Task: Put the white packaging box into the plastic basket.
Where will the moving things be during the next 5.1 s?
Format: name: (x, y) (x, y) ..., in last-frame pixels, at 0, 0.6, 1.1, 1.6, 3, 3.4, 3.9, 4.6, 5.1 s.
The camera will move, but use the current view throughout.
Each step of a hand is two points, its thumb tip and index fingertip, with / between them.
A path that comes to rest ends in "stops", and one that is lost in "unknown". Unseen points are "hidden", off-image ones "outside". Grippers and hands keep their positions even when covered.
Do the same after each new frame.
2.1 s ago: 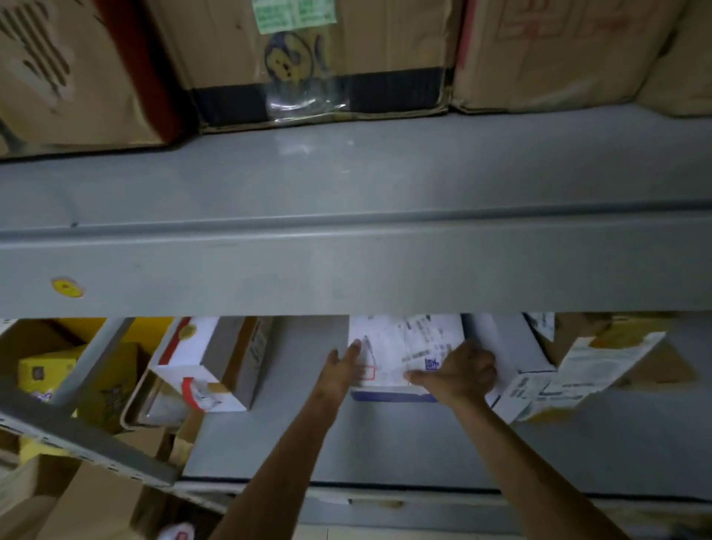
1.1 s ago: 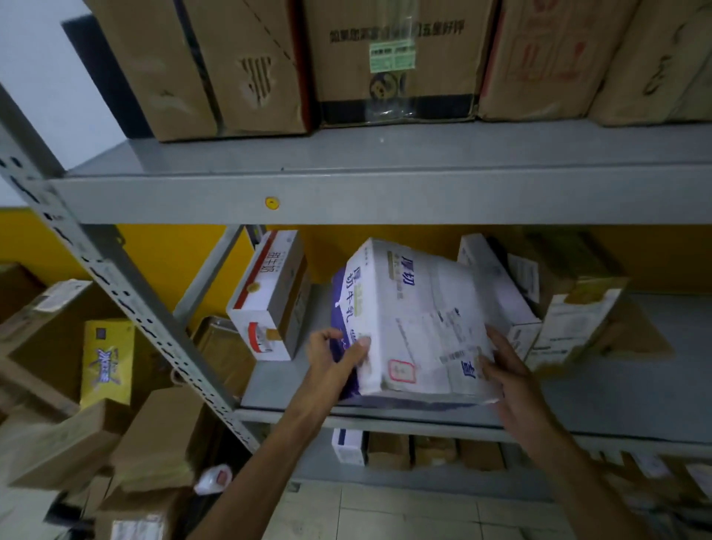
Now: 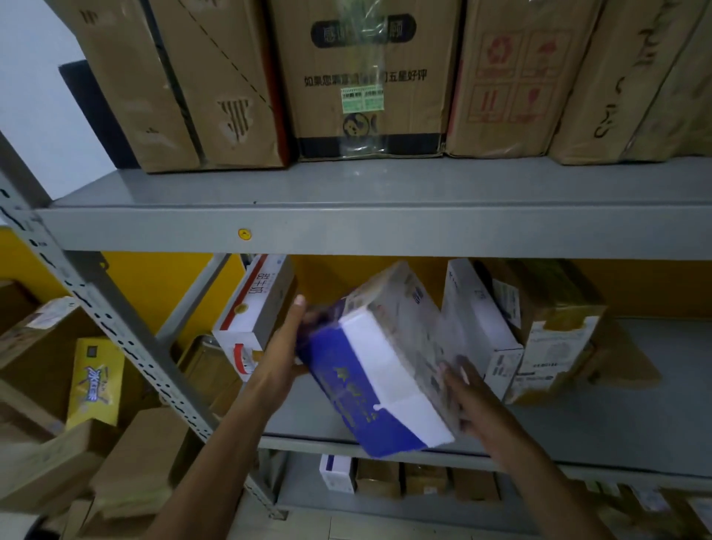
blue and white milk carton: (380, 362) (346, 333) (298, 340) (304, 326) stops
white ZTE router box: (481, 325) (481, 325) (470, 324) (444, 336) (507, 391) outside outside outside outside
left hand: (306, 301)/(329, 318) (354, 386)/(339, 300) (297, 353)/(312, 313) (442, 335)/(431, 334) (465, 428)/(435, 375) outside outside outside outside
right hand: (438, 365)/(443, 357) (400, 336)/(394, 338) (441, 338)/(463, 320) (442, 360)/(472, 330) (580, 466)/(556, 439) outside unknown

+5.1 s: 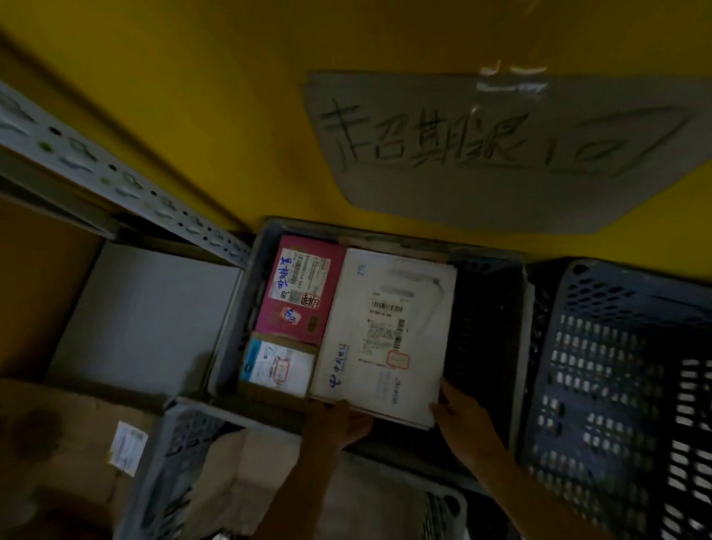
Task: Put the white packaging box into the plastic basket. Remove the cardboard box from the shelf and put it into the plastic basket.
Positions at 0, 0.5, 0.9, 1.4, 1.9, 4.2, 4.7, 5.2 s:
left hand: (354, 408)/(349, 397) (335, 422)/(322, 397) unknown
right hand: (431, 405)/(434, 371) (349, 374)/(350, 327) unknown

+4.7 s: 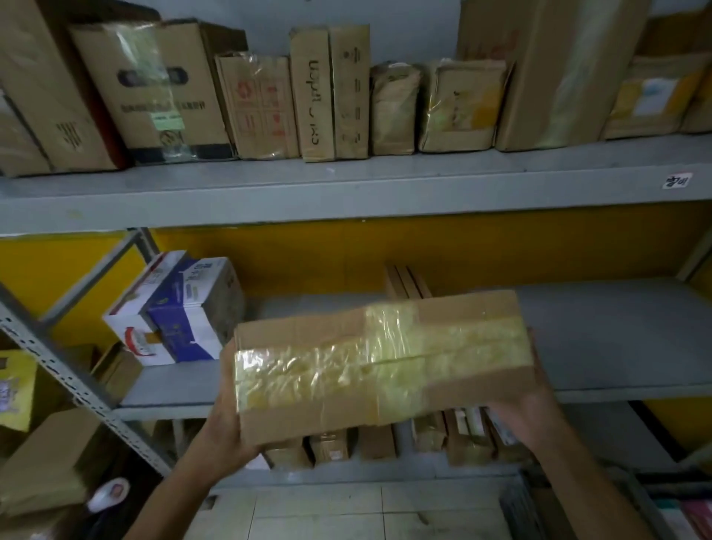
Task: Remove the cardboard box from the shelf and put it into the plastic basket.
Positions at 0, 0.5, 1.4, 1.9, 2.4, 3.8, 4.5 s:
large cardboard box with fan picture: hidden (330, 332) (214, 312) (230, 312) stops
small cardboard box with scribbled label: (419, 284) (419, 284) (419, 284) (427, 295) (426, 304) (268, 277) (346, 279)
small cardboard box with two red stickers: (394, 284) (394, 284) (394, 284) (394, 284) (401, 309) hidden (288, 294)
small cardboard box with red-marked shipping label: (406, 284) (406, 284) (406, 284) (406, 284) (413, 309) hidden (301, 295)

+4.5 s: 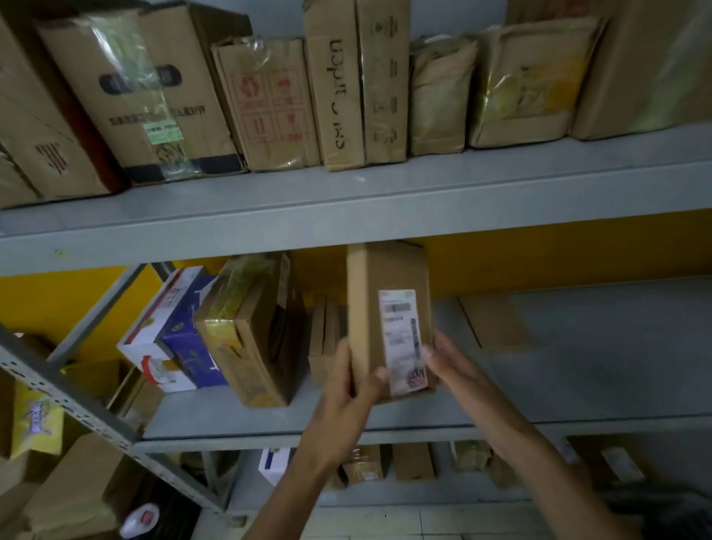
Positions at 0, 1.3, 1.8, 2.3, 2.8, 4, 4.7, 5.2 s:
small cardboard box with scribbled label: (389, 321) outside outside outside outside outside hidden hidden
left hand: (386, 365)/(378, 328) outside outside outside outside outside (443, 388)/(437, 364) (329, 340)/(306, 332)
right hand: (417, 351)/(414, 318) outside outside outside outside outside (543, 403)/(530, 395) (496, 319)/(494, 319)

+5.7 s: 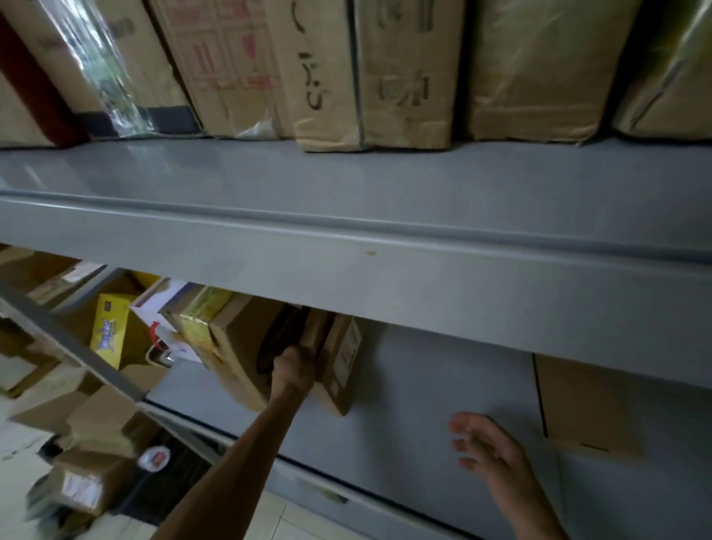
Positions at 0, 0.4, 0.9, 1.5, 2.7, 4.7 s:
small cardboard box with two red stickers: (314, 340) (231, 356) (267, 459) outside outside outside
left hand: (314, 355)/(318, 362) (257, 366)/(263, 356) (273, 445)/(297, 452) (299, 526)/(314, 444) (283, 355)/(300, 335) outside
right hand: (465, 438)/(451, 427) (357, 400)/(381, 356) (386, 454)/(418, 403) (362, 519)/(363, 442) outside/(471, 444) unknown

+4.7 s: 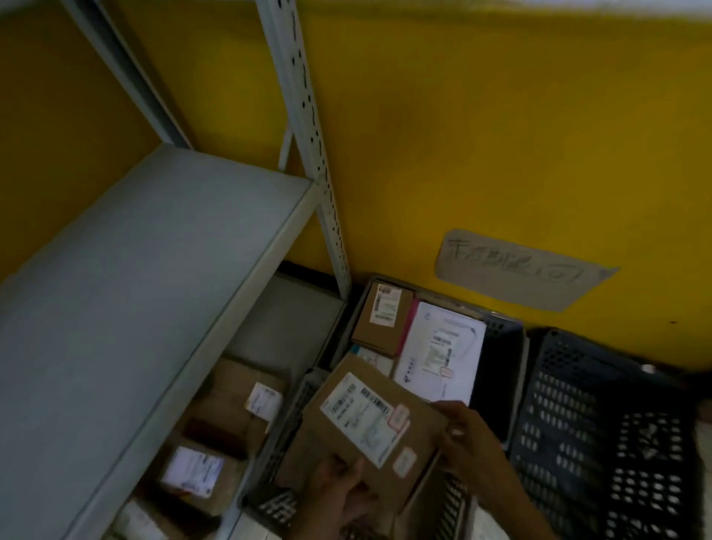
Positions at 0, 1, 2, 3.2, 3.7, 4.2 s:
small cardboard box with two red stickers: (373, 429) (380, 356) (366, 360) stops
left hand: (369, 467)/(368, 455) (389, 382)/(366, 371) unknown
right hand: (428, 430)/(426, 414) (414, 364)/(416, 348) unknown

